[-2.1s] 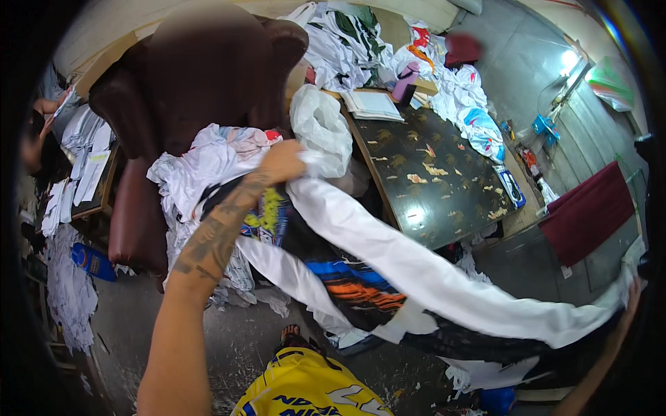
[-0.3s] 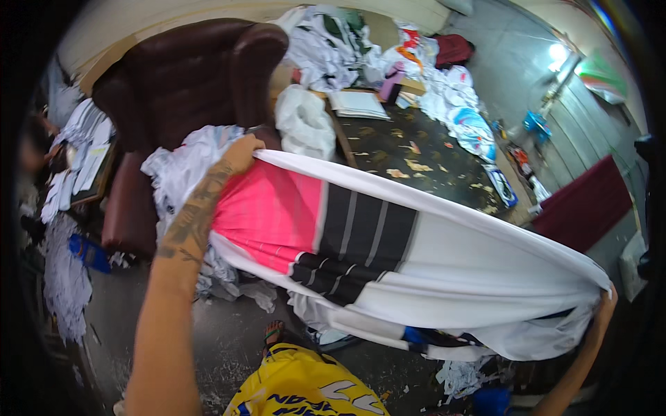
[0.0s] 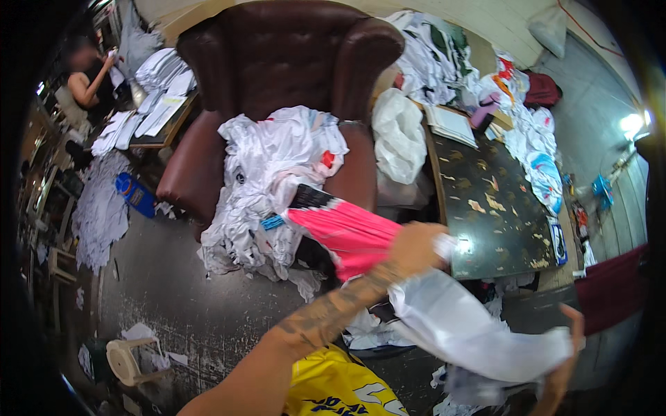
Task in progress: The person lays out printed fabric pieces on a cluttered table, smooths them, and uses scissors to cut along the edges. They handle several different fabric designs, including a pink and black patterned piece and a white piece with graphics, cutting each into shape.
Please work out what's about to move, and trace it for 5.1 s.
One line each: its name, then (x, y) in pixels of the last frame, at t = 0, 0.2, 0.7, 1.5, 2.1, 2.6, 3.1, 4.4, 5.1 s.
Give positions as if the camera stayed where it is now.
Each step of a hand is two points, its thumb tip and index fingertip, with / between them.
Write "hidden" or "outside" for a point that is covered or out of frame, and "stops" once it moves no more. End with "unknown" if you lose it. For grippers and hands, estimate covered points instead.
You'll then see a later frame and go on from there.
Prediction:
pink, red and black striped fabric: (359, 239) (367, 244) (366, 262) (522, 215) (459, 271) (507, 210) (488, 236) (495, 231) (504, 231)
black and white fabric with pickleball graphics: (385, 322) (416, 352) (371, 318) (483, 284) (457, 344) hidden hidden hidden hidden
large dark-handled scissors: (559, 241) (559, 241) (559, 241) (559, 241) (559, 241) (559, 241) (559, 241) (559, 255) hidden
left hand: (436, 259)/(440, 240) (471, 300)/(475, 276) (331, 193)/(329, 189) (509, 155)/(509, 154) (472, 208)/(471, 194) (531, 198)/(543, 182) (497, 276)/(491, 249) (493, 258)/(491, 244) (500, 270)/(488, 255)
right hand: (554, 331)/(563, 309) (494, 325)/(501, 297) (600, 320)/(600, 311) (635, 238)/(630, 220) (579, 390)/(581, 382) (559, 375)/(558, 374) (597, 316)/(596, 316) (557, 266)/(560, 262) (536, 263)/(535, 254)

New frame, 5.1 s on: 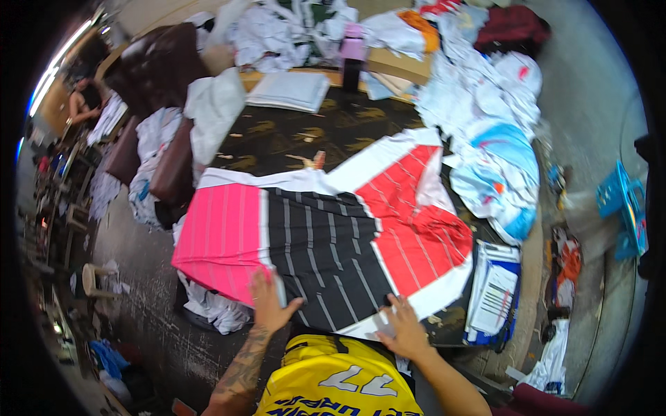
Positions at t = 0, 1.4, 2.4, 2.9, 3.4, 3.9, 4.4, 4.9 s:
pink, red and black striped fabric: (317, 244) (343, 227) (370, 180) (382, 181) (379, 173) (383, 180) (379, 190) (372, 183)
black and white fabric with pickleball graphics: hidden hidden (234, 241) (224, 244) (226, 253) (237, 259) (239, 257) (231, 244)
large dark-handled scissors: hidden hidden hidden hidden hidden (504, 322) (377, 367) (336, 305)
left hand: (300, 302)/(269, 269) (285, 147)/(272, 126) (248, 172)/(236, 149) (280, 214)/(271, 192) (328, 323)/(328, 307) (319, 320)/(318, 316) (320, 324)/(320, 319) (324, 332)/(330, 324)
right hand: (390, 325)/(397, 309) (410, 248)/(428, 228) (363, 290)/(389, 271) (480, 305)/(500, 295) (500, 316)/(517, 309) (491, 330)/(499, 322) (381, 381)/(384, 371) (327, 327)/(346, 338)

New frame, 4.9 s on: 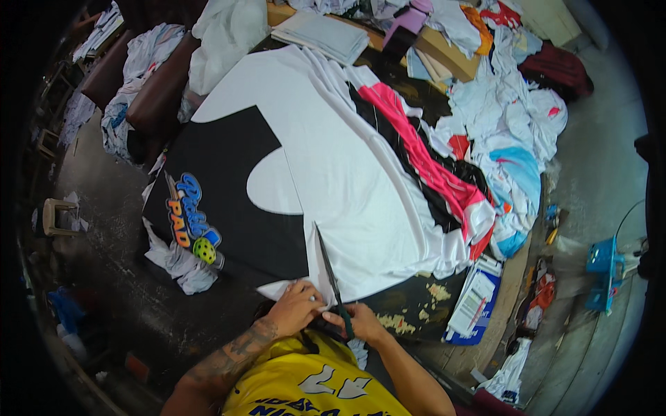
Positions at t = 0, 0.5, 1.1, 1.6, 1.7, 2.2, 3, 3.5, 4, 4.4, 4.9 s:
pink, red and black striped fabric: (401, 166) (380, 149) (380, 149) (380, 149) (380, 149) (380, 149) (378, 160) (357, 243) (494, 103) stops
black and white fabric with pickleball graphics: (224, 203) (218, 196) (200, 183) (191, 215) (187, 220) (202, 226) (227, 232) (260, 219) (381, 157) (286, 157) (151, 109)
large dark-handled scissors: (335, 289) (318, 208) (293, 172) (269, 198) (261, 187) (236, 170) (469, 279) stops
left hand: (316, 315)/(323, 307) (320, 323)/(326, 315) (263, 157)/(232, 134) (257, 213)/(208, 185) (261, 217)/(211, 191) (255, 294)/(254, 293) (345, 285)/(330, 263) (342, 222)/(347, 220) (455, 78)/(460, 33) (310, 293)/(293, 258) unknown
right hand: (323, 311)/(335, 322) (301, 229)/(324, 248) (285, 192)/(310, 213) (266, 226)/(290, 235) (253, 208)/(282, 219) (242, 204)/(268, 207) (446, 215)/(480, 214) (384, 260)/(387, 229) (483, 148)/(498, 135) (312, 272)/(306, 253) (579, 59)/(582, 49)

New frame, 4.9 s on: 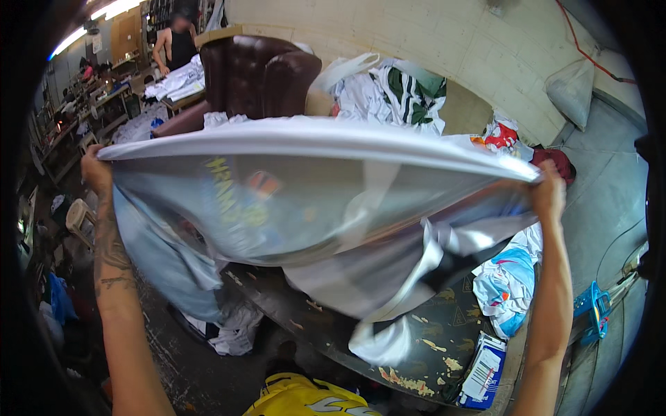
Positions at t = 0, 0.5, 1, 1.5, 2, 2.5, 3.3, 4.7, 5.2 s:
black and white fabric with pickleball graphics: (312, 208) (348, 295) (366, 281) (369, 269) (372, 266) (388, 277) stops
red pen: (489, 377) (489, 377) (489, 377) (489, 377) (489, 377) (489, 377) (489, 385) (497, 393) (500, 390)
left hand: (98, 158)/(97, 147) (211, 353)/(206, 333) (300, 251)/(287, 225) (320, 222)/(313, 196) (278, 249)/(271, 226) (353, 314)/(353, 294) (458, 391)/(466, 379) (478, 357)/(482, 365) (488, 364)/(480, 363)
right hand: (534, 178)/(537, 170) (476, 338)/(479, 315) (382, 351)/(397, 332) (389, 340)/(406, 322) (373, 360)/(392, 345) (472, 386)/(473, 393) (478, 392)/(481, 393) (488, 389)/(485, 391) (485, 387)/(485, 388)

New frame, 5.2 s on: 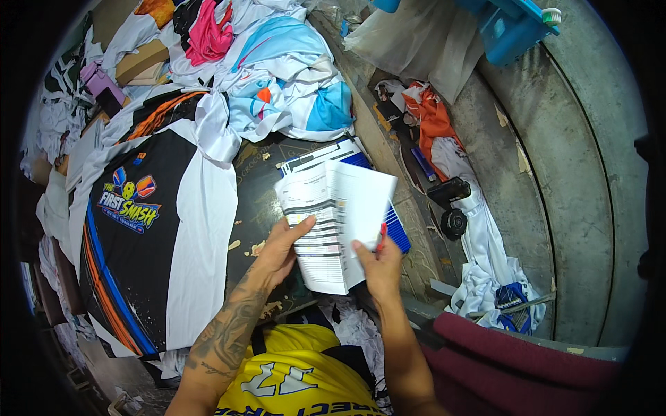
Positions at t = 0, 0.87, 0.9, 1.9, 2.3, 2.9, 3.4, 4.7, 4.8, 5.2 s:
black and white fabric with pickleball graphics: (140, 224) (140, 224) (140, 224) (140, 224) (141, 232) (137, 236) (163, 243) (145, 232) (146, 239) (174, 216)
printed order sheet: (333, 224) (359, 211) stops
red pen: (382, 237) (364, 250) (365, 248) (368, 221) (363, 221) (355, 226) stops
left hand: (313, 217)/(315, 211) (330, 264)/(329, 241) (337, 271)/(338, 244) (345, 270)/(346, 240) (177, 266)/(154, 251) (116, 319)/(102, 315) (115, 325)/(99, 317) (96, 268)/(79, 257) (98, 236)/(81, 226) (102, 259)/(88, 255)
right hand: (358, 241)/(363, 237) (372, 257)/(372, 230) (374, 254)/(373, 229) (352, 217)/(353, 215) (363, 223)/(378, 228) (186, 274)/(180, 245) (212, 340)/(208, 313) (201, 304)/(207, 271) (204, 266)/(211, 232) (239, 257)/(252, 225)

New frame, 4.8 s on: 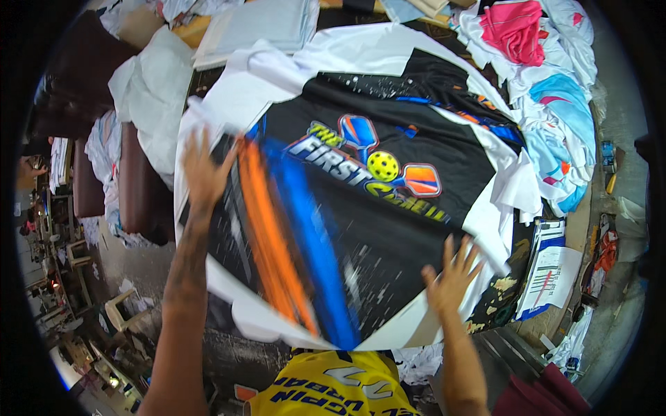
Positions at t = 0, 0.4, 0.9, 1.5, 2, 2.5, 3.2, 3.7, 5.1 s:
black and white fabric with pickleball graphics: (343, 198) (377, 179) (424, 236) (430, 238) (427, 233) (425, 231) (427, 234) stops
large dark-handled scissors: (532, 266) (532, 266) (504, 287) (504, 288) (505, 288) (505, 289) (505, 289) hidden (506, 287)
left hand: (236, 152)/(205, 126) (241, 194)/(214, 179) (388, 337)/(391, 330) (382, 333)/(385, 331) stops
right hand: (423, 266)/(450, 237) (475, 277)/(505, 260) (491, 303)/(504, 295) stops

